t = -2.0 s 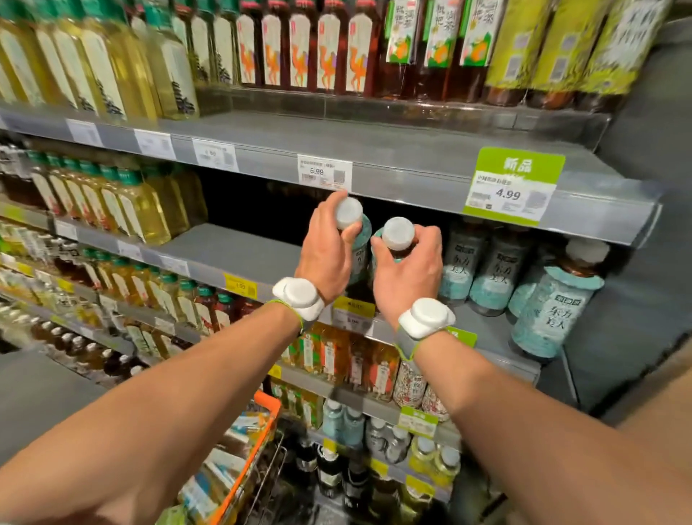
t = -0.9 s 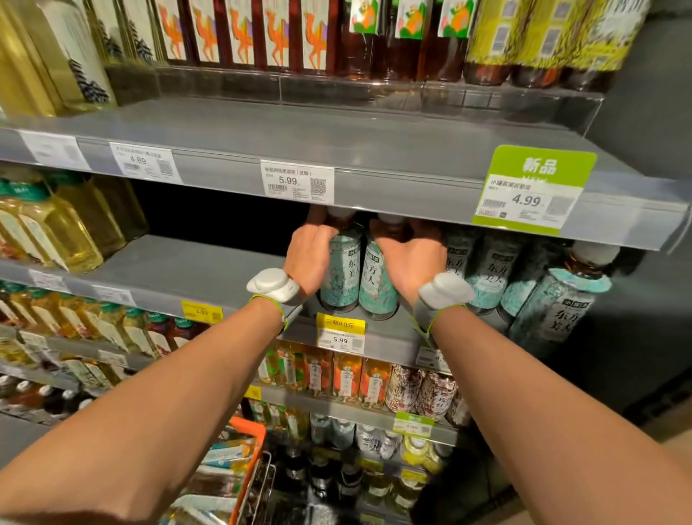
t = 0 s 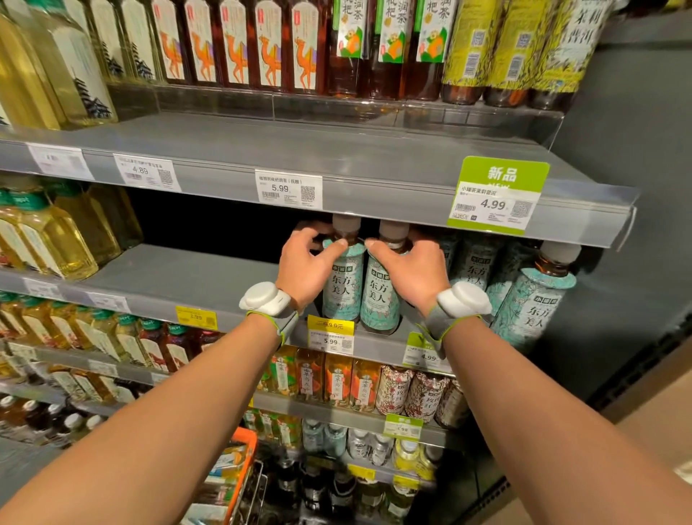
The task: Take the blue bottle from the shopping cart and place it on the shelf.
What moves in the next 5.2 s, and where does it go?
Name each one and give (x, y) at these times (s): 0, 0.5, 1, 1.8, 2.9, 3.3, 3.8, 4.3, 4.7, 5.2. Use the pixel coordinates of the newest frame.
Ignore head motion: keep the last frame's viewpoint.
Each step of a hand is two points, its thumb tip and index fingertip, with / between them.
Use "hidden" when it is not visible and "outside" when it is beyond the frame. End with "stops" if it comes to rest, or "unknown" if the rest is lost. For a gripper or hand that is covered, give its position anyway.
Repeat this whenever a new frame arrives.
blue-label tea bottle: (344, 276) (384, 282) (427, 288) (445, 290) (453, 281) stops
blue-label tea bottle: (382, 284) (423, 290) (468, 299) (485, 300) (494, 288) stops
left hand: (348, 235)/(339, 236) (389, 246)/(379, 243) (433, 251)/(420, 249) (453, 254)/(436, 252) (401, 310)/(389, 293) (223, 457)/(228, 430) outside outside outside outside
right hand: (370, 236)/(384, 255) (420, 243)/(448, 261) (481, 252)/(509, 262) (499, 253)/(521, 264) (429, 340)/(435, 338) (244, 456)/(254, 451) outside outside outside outside

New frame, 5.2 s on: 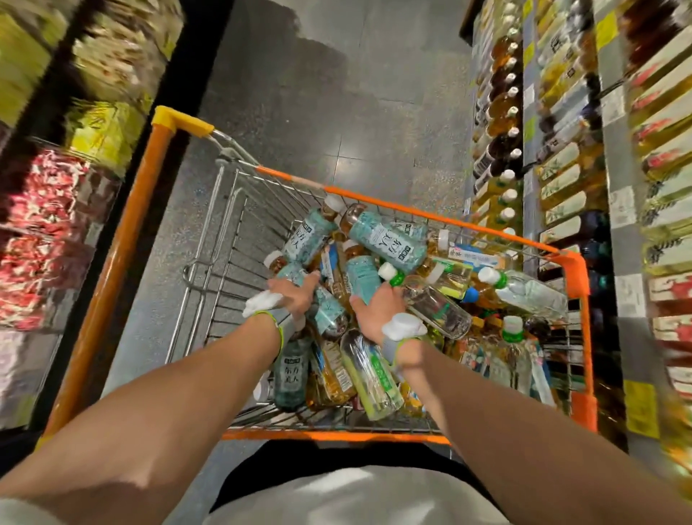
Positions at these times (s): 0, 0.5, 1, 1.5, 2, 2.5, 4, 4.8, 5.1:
blue-label tea bottle: (314, 298) (297, 309) (382, 460) outside hidden hidden hidden hidden hidden
blue-label tea bottle: (362, 276) (370, 301) (454, 447) outside hidden hidden hidden hidden hidden
left hand: (316, 273)/(285, 292) (341, 276)/(312, 253) (439, 386)/(442, 325) outside unknown
right hand: (354, 297)/(380, 293) (348, 314)/(373, 318) (424, 432)/(462, 448) outside unknown

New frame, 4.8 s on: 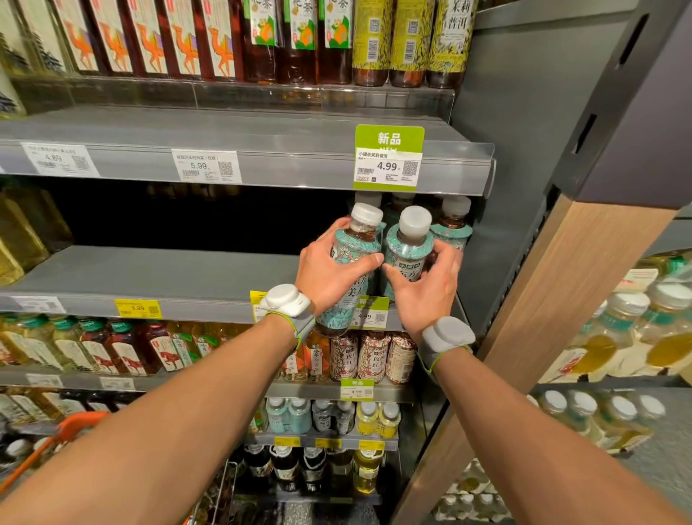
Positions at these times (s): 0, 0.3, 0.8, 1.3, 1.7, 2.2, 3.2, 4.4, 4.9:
blue-label tea bottle: (348, 271) (349, 269) (354, 268) (403, 265) (453, 260) (447, 257) (444, 255) (447, 252) (453, 256)
left hand: (381, 255)/(363, 224) (384, 252)/(365, 226) (377, 236)/(369, 235) (404, 227)/(408, 231) (386, 254)/(409, 221) (382, 260)/(411, 223) (388, 260)/(411, 222) (388, 270)/(413, 224) (319, 384)/(324, 373)
right hand: (385, 265)/(427, 245) (387, 259)/(433, 234) (356, 277)/(370, 250) (383, 270)/(421, 249) (434, 268)/(482, 250) (431, 267)/(472, 249) (431, 253)/(462, 230) (432, 288)/(439, 278) (349, 361)/(350, 355)

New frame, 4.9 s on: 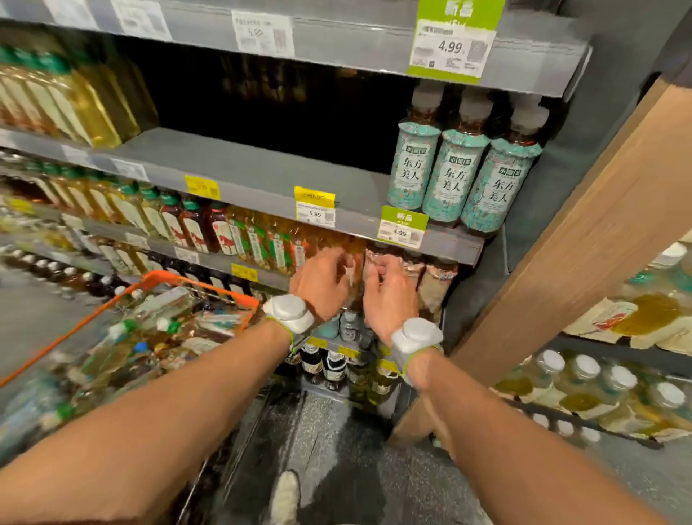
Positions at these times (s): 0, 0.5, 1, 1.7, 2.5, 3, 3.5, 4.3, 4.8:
blue-label tea bottle: hidden hidden hidden outside outside outside (6, 401) (314, 265) (376, 226)
blue-label tea bottle: hidden outside outside outside outside outside outside (353, 312) (423, 257)
left hand: (335, 281)/(341, 274) (165, 375)/(169, 357) (15, 475)/(17, 463) outside unknown
right hand: (366, 268)/(369, 264) (178, 350)/(184, 354) (35, 438)/(49, 439) outside outside/(48, 515) (8, 488)/(39, 466) (63, 349)/(84, 338) (346, 228)/(358, 228) (420, 189)/(432, 200)

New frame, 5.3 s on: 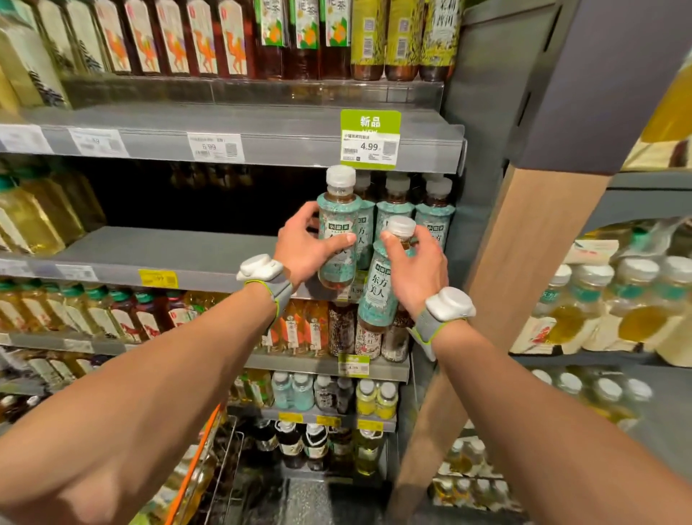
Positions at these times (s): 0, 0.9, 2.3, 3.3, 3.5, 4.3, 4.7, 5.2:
blue-label tea bottle: (338, 229) (356, 222) stops
blue-label tea bottle: (382, 279) (391, 270) (385, 270) (399, 233) (399, 228) (391, 229) stops
left hand: (357, 236)/(334, 211) (372, 234)/(351, 201) (370, 249)/(378, 248) (339, 235)/(352, 197) (338, 238)/(360, 201) stops
right hand: (387, 231)/(399, 235) (400, 224)/(412, 232) (400, 215)/(406, 216) (391, 232)/(425, 194) (391, 229)/(424, 191) (381, 238)/(409, 207) (384, 230)/(415, 197) (387, 240)/(410, 226)

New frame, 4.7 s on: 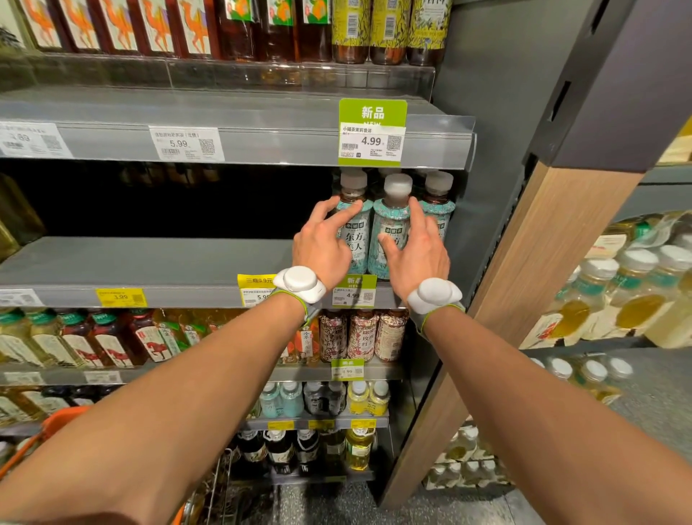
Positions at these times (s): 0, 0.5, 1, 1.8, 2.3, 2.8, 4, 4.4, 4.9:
blue-label tea bottle: hidden hidden hidden outside outside outside outside outside (98, 495)
left hand: (333, 241)/(357, 201) (332, 242)/(357, 200) (332, 249)/(349, 199) (244, 420)/(242, 394) outside outside outside outside (45, 512)/(54, 505)
right hand: (385, 231)/(416, 194) (387, 242)/(410, 225) (386, 251)/(403, 251) (276, 389)/(287, 390) outside outside outside outside outside/(89, 524)

